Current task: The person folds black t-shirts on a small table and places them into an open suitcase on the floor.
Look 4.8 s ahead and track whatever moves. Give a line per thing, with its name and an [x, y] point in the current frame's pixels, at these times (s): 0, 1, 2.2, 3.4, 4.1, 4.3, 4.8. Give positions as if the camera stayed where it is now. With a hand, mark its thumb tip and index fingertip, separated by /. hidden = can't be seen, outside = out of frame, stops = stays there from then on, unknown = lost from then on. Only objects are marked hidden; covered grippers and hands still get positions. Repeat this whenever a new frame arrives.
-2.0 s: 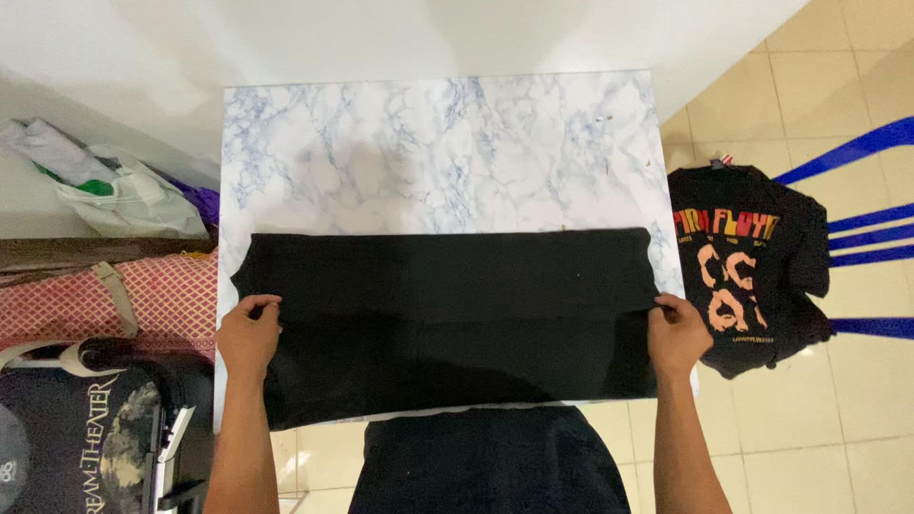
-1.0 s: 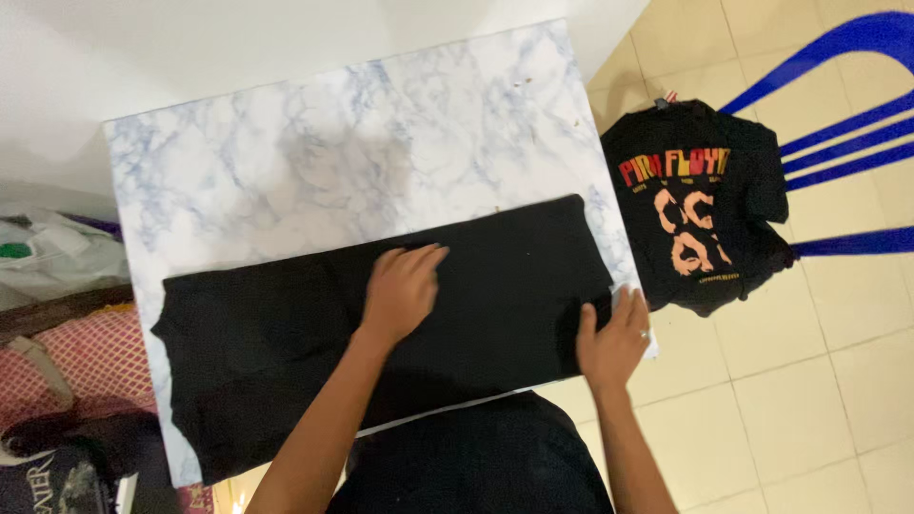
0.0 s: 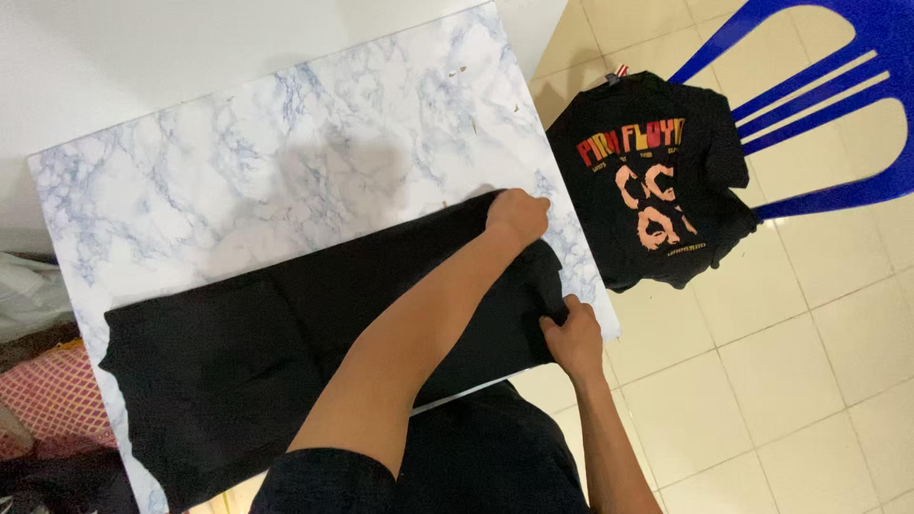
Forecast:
black t-shirt with purple print: [328, 347] [340, 352] [292, 375] [258, 375] [269, 340] [280, 316] [274, 276]
left hand: [534, 216]/[534, 211] [529, 222]/[530, 224] [341, 302]/[351, 289] [347, 298]/[317, 258] [368, 273]/[337, 231] [370, 247]/[341, 207] [365, 214]/[332, 172]
right hand: [540, 320]/[560, 304] [551, 320]/[552, 286] [387, 390]/[358, 336] [368, 269]/[381, 224] [389, 272]/[407, 233] [395, 243]/[409, 203] [391, 197]/[407, 154]

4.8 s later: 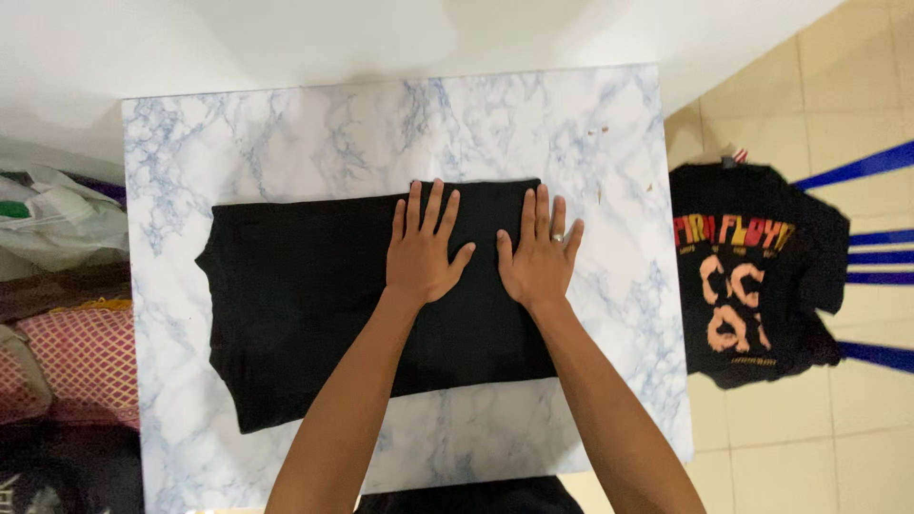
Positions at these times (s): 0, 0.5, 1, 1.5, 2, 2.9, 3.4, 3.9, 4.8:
black t-shirt with purple print: [378, 297] [392, 310] [392, 310] [392, 310] [422, 337] [315, 429] [310, 371] [347, 323] [356, 319]
left hand: [472, 243]/[453, 190] [447, 309]/[430, 268] [467, 349]/[455, 301] [537, 310]/[561, 269] [559, 265]/[576, 254] [377, 243]/[387, 237] [302, 248]/[298, 240] [294, 231]/[263, 194] [313, 272]/[298, 225]
right hand: [502, 233]/[533, 193] [497, 306]/[518, 264] [517, 350]/[542, 309] [556, 390]/[595, 375] [569, 390]/[579, 388] [437, 491]/[432, 468] [284, 468]/[268, 430] [261, 455]/[239, 416] [350, 272]/[376, 228]

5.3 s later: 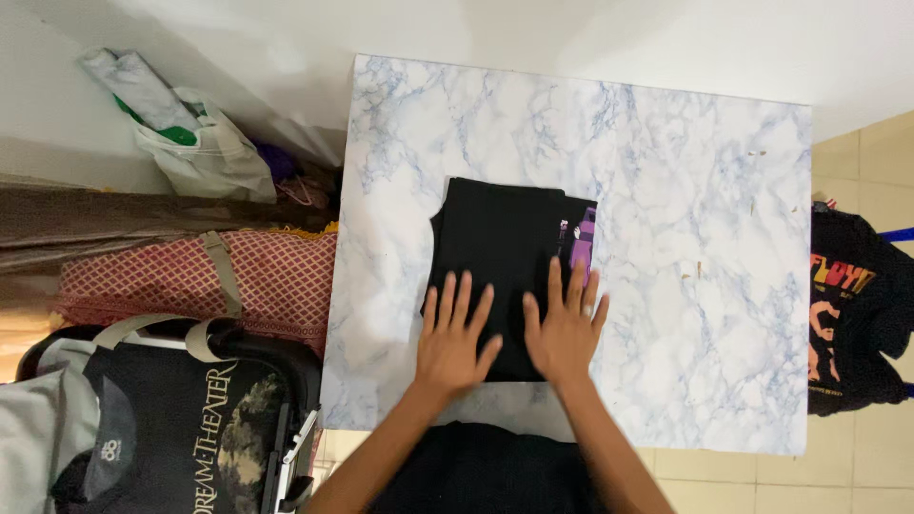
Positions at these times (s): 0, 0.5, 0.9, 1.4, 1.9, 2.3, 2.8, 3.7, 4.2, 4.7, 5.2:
black t-shirt with purple print: [510, 278] [510, 278] [518, 293] [512, 300] [545, 324] [535, 333] [528, 328] [532, 335] [518, 318] [542, 276] [539, 275]
left hand: [498, 339]/[489, 288] [480, 391]/[490, 341] [465, 384]/[490, 352] [512, 452]/[518, 392] [572, 410]/[573, 397] [459, 311]/[438, 296] [445, 282]/[439, 280] [476, 285]/[470, 252] [518, 291]/[511, 248] [537, 236]/[525, 191] [559, 275]/[555, 230]
right hand: [528, 300]/[558, 264] [534, 344]/[558, 307] [539, 354]/[566, 317] [572, 332]/[578, 294] [577, 317]/[606, 282] [584, 340]/[610, 304] [584, 339]/[605, 304] [544, 347]/[568, 304] [538, 335]/[564, 291] [585, 238]/[609, 202] [583, 265]/[606, 228]

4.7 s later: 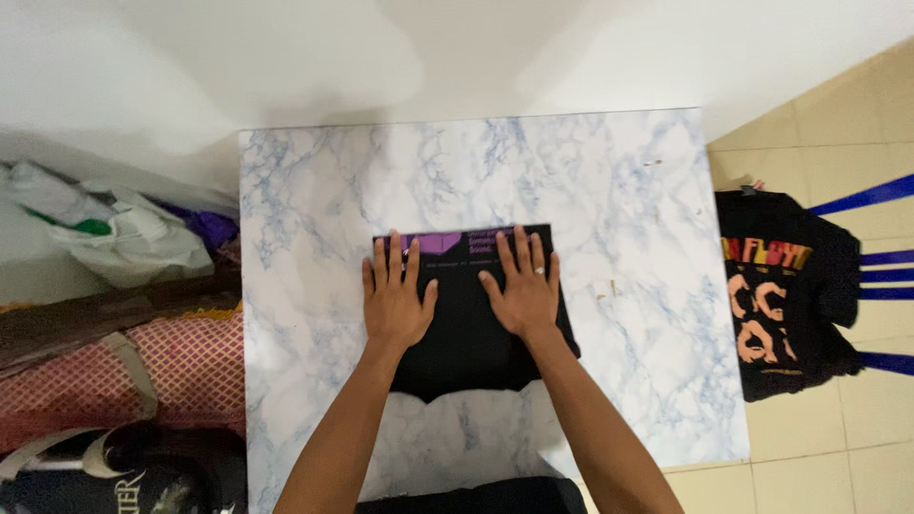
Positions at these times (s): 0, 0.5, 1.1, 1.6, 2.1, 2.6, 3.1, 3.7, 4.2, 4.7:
black t-shirt with purple print: [468, 311] [467, 310] [467, 310] [465, 329] [469, 260] [469, 265] [482, 326] [481, 336] [479, 361] [446, 382]
left hand: [433, 281]/[413, 239] [458, 318]/[445, 275] [422, 369]/[373, 342] [388, 298]/[381, 246] [378, 243]/[369, 229] [393, 364]/[396, 351] [412, 381]/[385, 357] [415, 367]/[392, 328] [423, 419]/[403, 365] [396, 454]/[343, 407]
right hand: [483, 274]/[501, 234] [482, 303]/[497, 262] [524, 367]/[567, 326] [534, 292]/[534, 242] [557, 220]/[559, 208] [561, 332]/[549, 311] [567, 369]/[575, 343] [547, 328]/[570, 313] [541, 367]/[534, 310] [498, 373]/[475, 316]

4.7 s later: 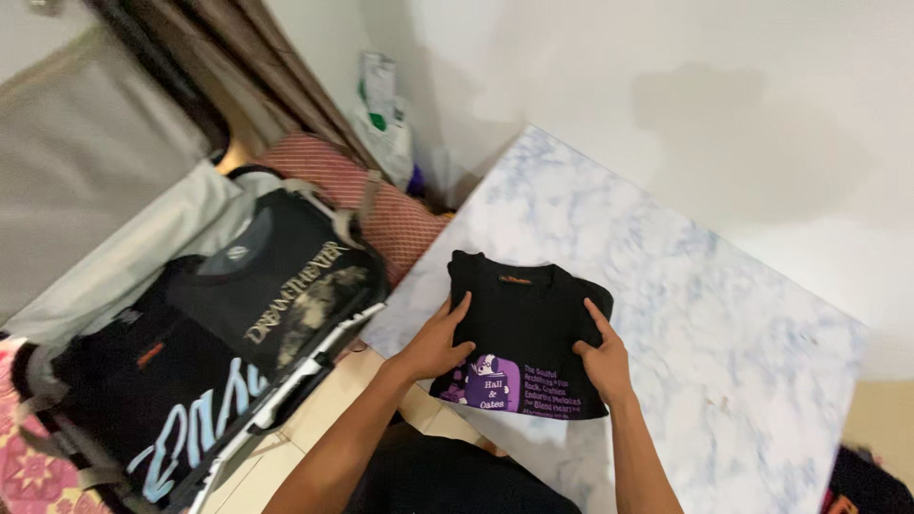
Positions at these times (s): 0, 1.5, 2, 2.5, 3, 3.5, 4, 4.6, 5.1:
black t-shirt with purple print: [524, 338] [293, 349] [280, 349] [216, 441] [221, 430] [195, 445] stops
left hand: [473, 346]/[468, 286] [212, 416]/[164, 372] [171, 413]/[114, 365] outside/[54, 456] [67, 494]/[38, 440] [83, 432]/[26, 406] [54, 437]/outside [46, 448]/outside [56, 463]/[5, 433]
right hand: [576, 350]/[585, 300] [305, 290]/[267, 240] [290, 288]/[256, 235] [210, 378]/[178, 331] [212, 377]/[186, 324] [114, 408]/[104, 349] [115, 406]/[120, 350] [110, 417]/[119, 357] [132, 425]/[135, 370]

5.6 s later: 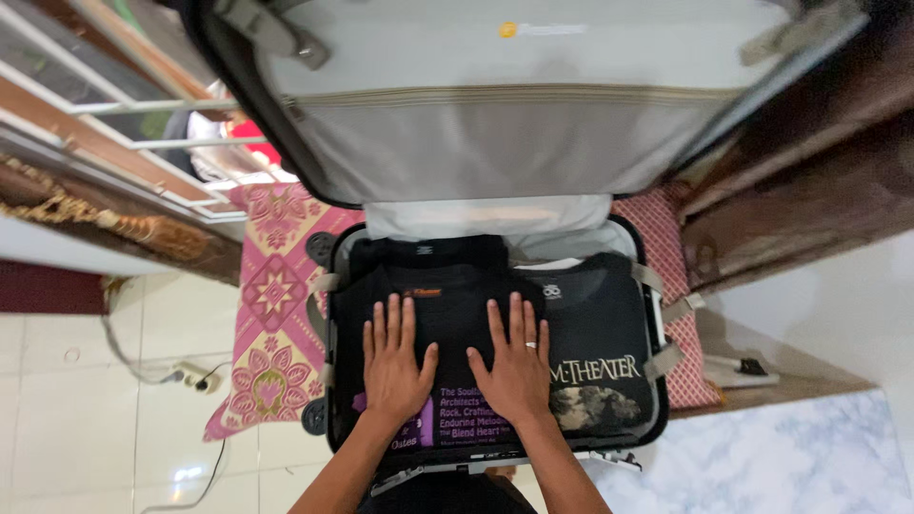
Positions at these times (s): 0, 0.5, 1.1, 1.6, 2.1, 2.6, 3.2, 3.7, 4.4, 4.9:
left hand: [433, 344]/[404, 299] [574, 384]/[570, 333] [866, 489]/outside [863, 497]/outside [852, 490]/[902, 456] [861, 491]/[913, 460] [855, 489]/[892, 454] [859, 491]/[908, 465] outside outside
right hand: [471, 350]/[494, 301] [573, 379]/[597, 336] [877, 510]/outside outside outside outside outside outside outside outside

